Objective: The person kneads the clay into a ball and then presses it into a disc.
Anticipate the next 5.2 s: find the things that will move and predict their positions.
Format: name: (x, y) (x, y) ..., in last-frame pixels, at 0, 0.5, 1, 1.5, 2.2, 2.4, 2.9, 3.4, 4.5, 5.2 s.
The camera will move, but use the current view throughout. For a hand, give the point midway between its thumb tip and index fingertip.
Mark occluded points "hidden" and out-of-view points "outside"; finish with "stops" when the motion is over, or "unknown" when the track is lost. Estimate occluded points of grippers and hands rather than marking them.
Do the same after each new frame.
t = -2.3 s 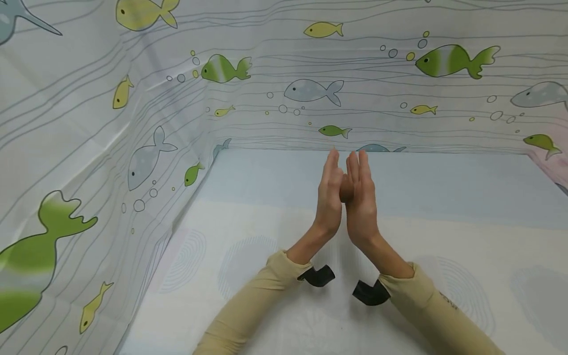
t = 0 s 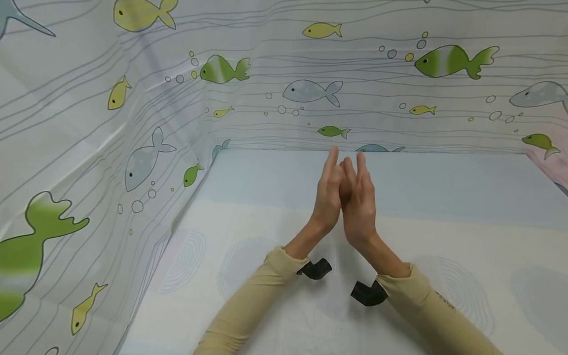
brown clay lump: (343, 187) (357, 193) (368, 194) (344, 195) (335, 188) (343, 190) (362, 189) (368, 188) (336, 187) (339, 194)
left hand: (333, 157) (344, 173) (357, 181) (329, 165) (316, 147) (329, 157) (351, 176) (358, 182) (324, 142) (343, 161)
right hand: (360, 161) (374, 152) (386, 147) (358, 166) (350, 172) (357, 164) (380, 145) (382, 143) (332, 181) (330, 192)

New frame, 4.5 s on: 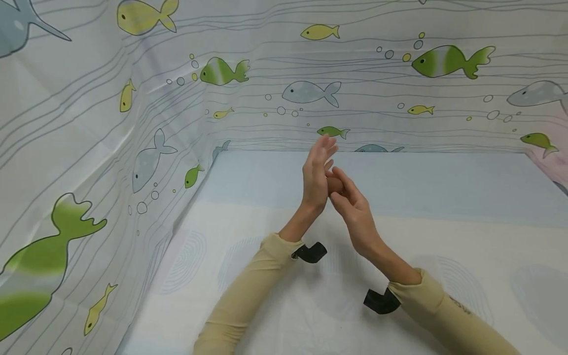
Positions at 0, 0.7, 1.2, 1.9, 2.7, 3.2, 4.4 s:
brown clay lump: (335, 185) (338, 193) (344, 203) (361, 223) hidden hidden hidden
left hand: (323, 142) (341, 160) (333, 179) (325, 196) (328, 207) (323, 201) unknown
right hand: (331, 180) (329, 191) (340, 198) (354, 218) (330, 205) (326, 205) unknown

